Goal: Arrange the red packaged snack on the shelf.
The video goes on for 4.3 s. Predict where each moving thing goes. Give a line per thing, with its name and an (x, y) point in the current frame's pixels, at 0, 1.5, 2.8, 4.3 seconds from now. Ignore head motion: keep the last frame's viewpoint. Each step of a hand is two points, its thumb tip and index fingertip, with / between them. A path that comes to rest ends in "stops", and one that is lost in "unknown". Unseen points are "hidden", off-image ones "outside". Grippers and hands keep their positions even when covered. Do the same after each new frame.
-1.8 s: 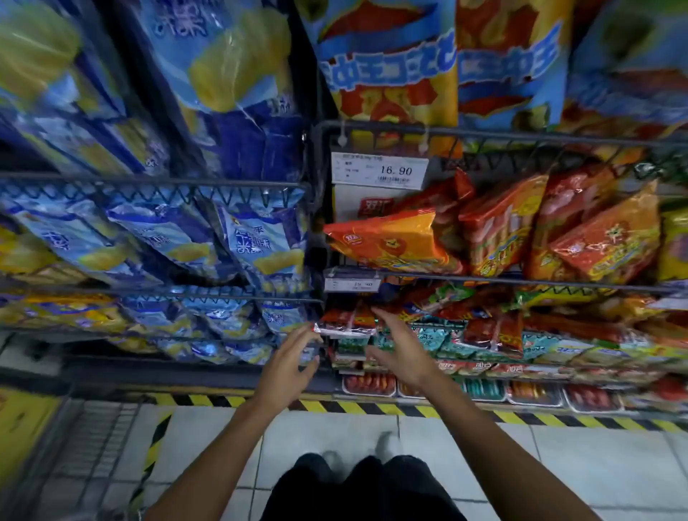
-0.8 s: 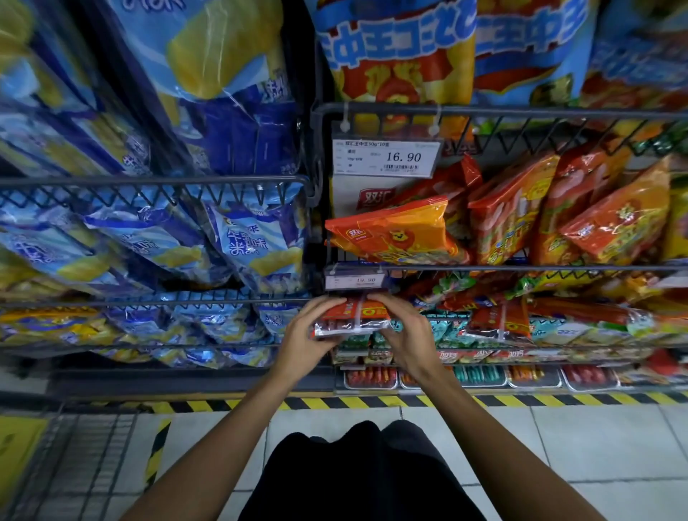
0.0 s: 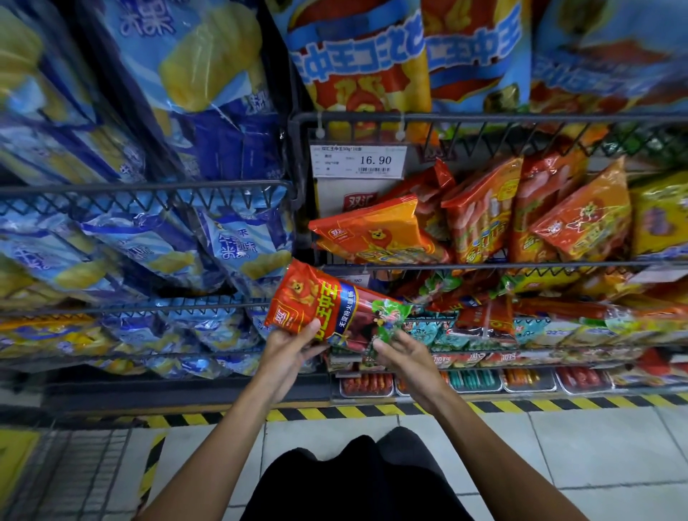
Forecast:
red sausage snack pack: (335, 308) (363, 296) (346, 300) (359, 298)
red sausage snack pack: (421, 287) (421, 287) (421, 287) (418, 309)
left hand: (324, 324)/(314, 310) (338, 309)/(340, 302) (347, 339)/(343, 291) (416, 333)/(407, 319)
right hand: (373, 350)/(388, 330) (369, 309)/(371, 299) (395, 327)/(393, 310) (444, 319)/(440, 323)

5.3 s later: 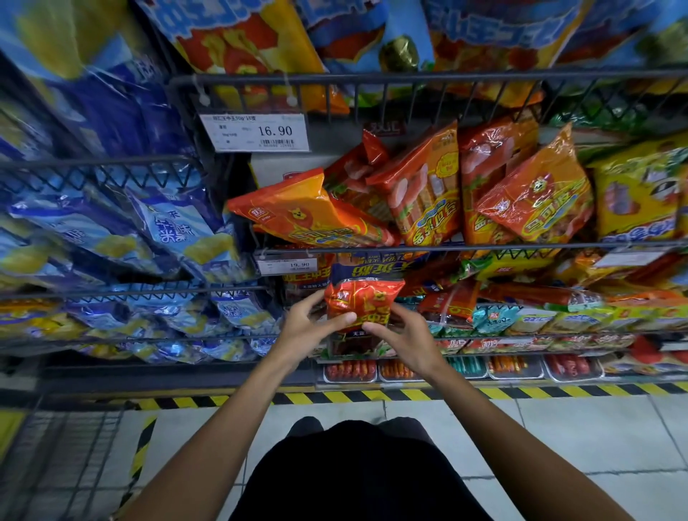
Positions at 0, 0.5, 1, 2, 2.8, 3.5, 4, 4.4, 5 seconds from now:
red sausage snack pack: (360, 308) (362, 307) (365, 284) (359, 276) stops
red sausage snack pack: (432, 276) (432, 276) (432, 276) (432, 276) (432, 276) (432, 276) (455, 271) (434, 285) (391, 301)
left hand: (354, 314)/(344, 290) (340, 288)/(351, 292) (330, 291)/(331, 277) (352, 308)/(342, 278) (344, 320)/(333, 271) (382, 324)/(385, 297) (445, 292)/(424, 259) (422, 305)/(401, 278) (393, 318)/(387, 310)
right hand: (367, 326)/(370, 304) (366, 321)/(372, 296) (370, 300)/(377, 281) (372, 270)/(375, 282) (359, 295)/(384, 266) (451, 295)/(446, 279) (459, 283)/(472, 270) (452, 296)/(455, 274) (430, 324)/(429, 281)

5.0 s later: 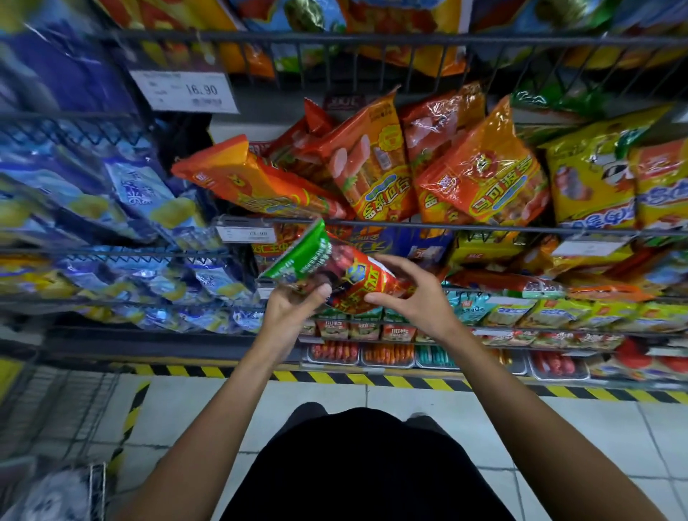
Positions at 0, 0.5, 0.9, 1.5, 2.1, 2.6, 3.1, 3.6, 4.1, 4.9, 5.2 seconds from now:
red sausage snack pack: (335, 271) (339, 279) (368, 278) (381, 292) (374, 257) (374, 257) (392, 257) (377, 255) stops
left hand: (332, 285)/(330, 279) (323, 288)/(336, 281) (330, 302)/(332, 288) (371, 308)/(368, 278) (361, 289)/(357, 261) (365, 274)/(352, 254) (360, 267)/(353, 254) (354, 286)/(345, 258) (359, 284)/(351, 249) (348, 281)/(355, 246) (348, 283)/(355, 243)
right hand: (368, 295)/(377, 255) (367, 299)/(379, 280) (394, 285)/(404, 264) (393, 294)/(403, 249) (388, 283)/(393, 255) (389, 274)/(392, 246) (393, 265)/(396, 268) (380, 251)/(390, 250) (388, 243)/(397, 246) (381, 239)/(389, 256) (412, 250)/(407, 245)

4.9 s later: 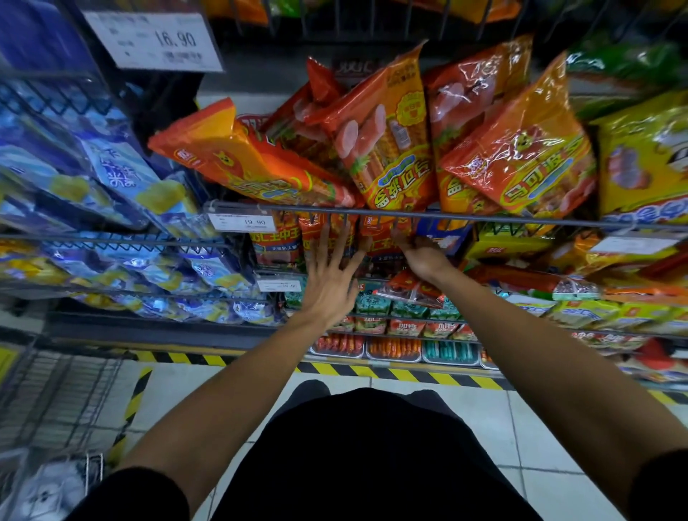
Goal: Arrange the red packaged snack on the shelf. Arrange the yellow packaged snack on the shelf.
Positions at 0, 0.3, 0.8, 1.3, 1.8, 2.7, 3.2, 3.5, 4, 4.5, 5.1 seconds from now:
red sausage snack pack: (412, 288) (412, 288) (418, 282) (450, 275) (448, 277) (449, 245) stops
red sausage snack pack: (532, 283) (532, 283) (532, 283) (532, 283) (532, 283) (532, 283) (532, 283) (532, 283) (532, 283) (546, 287) (523, 276)
left hand: (355, 276)/(363, 237) (355, 277)/(363, 234) (398, 307)/(399, 268) (439, 305)/(419, 274) (433, 313)/(415, 277) (431, 276)/(415, 247) (419, 294)/(428, 259) (405, 290)/(421, 247) (420, 304)/(431, 265) (528, 304)/(536, 261) (539, 295)/(531, 270)
right hand: (392, 230)/(400, 249) (427, 243)/(421, 237) (444, 297)/(441, 266) (470, 294)/(467, 275) (461, 301)/(466, 275) (468, 255)/(462, 259) (468, 241)/(467, 280) (459, 249)/(461, 278) (475, 296)/(473, 267) (568, 318)/(588, 297) (567, 313)/(574, 274)

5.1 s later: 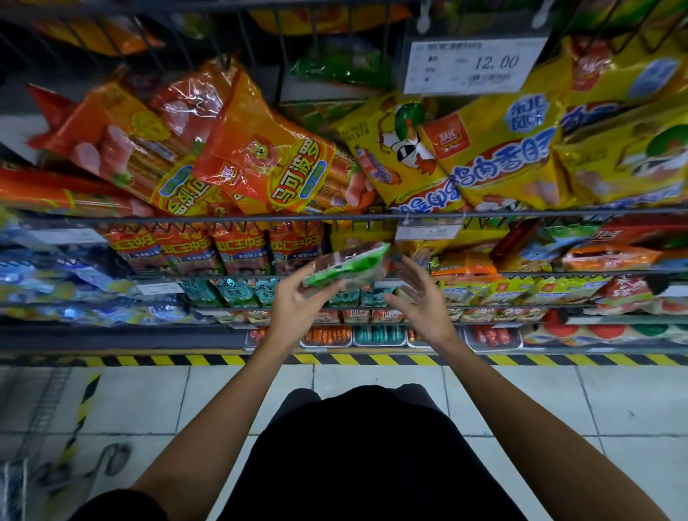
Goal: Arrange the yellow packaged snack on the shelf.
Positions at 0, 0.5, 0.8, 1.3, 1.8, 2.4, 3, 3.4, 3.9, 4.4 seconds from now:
red sausage snack pack: (346, 266) (331, 300) (328, 299) (317, 309) (330, 308) (345, 276) (353, 252) (350, 252) (349, 242) (351, 241)
left hand: (339, 285)/(333, 262) (312, 292)/(314, 283) (313, 307)/(309, 303) (323, 323)/(322, 293) (329, 326)/(328, 300) (337, 302)/(331, 274) (345, 266)/(337, 253) (325, 276)/(319, 250) (329, 283)/(324, 251) (312, 274)/(334, 236)
right hand: (386, 298)/(401, 261) (370, 322)/(373, 306) (365, 301)/(379, 276) (328, 309)/(333, 269) (350, 266)/(346, 268) (358, 295)/(364, 267) (365, 261)/(371, 244) (359, 256)/(368, 251) (359, 245)/(367, 268) (360, 244)/(374, 271)

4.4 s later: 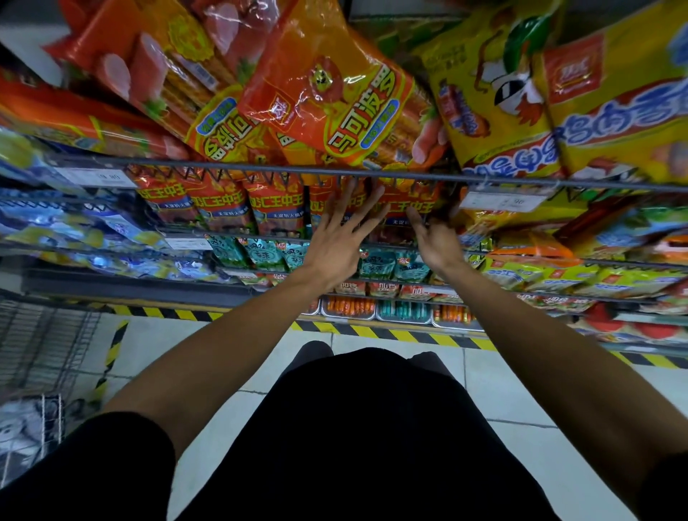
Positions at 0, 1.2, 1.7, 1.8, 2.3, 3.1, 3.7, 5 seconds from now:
yellow-orange snack pack: (484, 222) (517, 226) (534, 235) (526, 236) (512, 222) (484, 227) (491, 224) (502, 223)
yellow-orange snack pack: (532, 247) (532, 247) (532, 247) (532, 247) (532, 247) (532, 247) (532, 247) (516, 251)
left hand: (353, 241)/(384, 199) (468, 247)/(447, 209) (484, 248)/(461, 232) (479, 248)/(458, 229) (481, 239)/(457, 216) (421, 259)/(428, 218) (422, 262)/(432, 223) (584, 263)/(569, 239)
right hand: (410, 211)/(424, 243) (480, 259)/(513, 228) (490, 248)/(507, 226) (484, 251)/(497, 230) (480, 237)/(490, 225) (478, 214)/(477, 217) (470, 227)/(477, 256) (617, 265)/(615, 247)

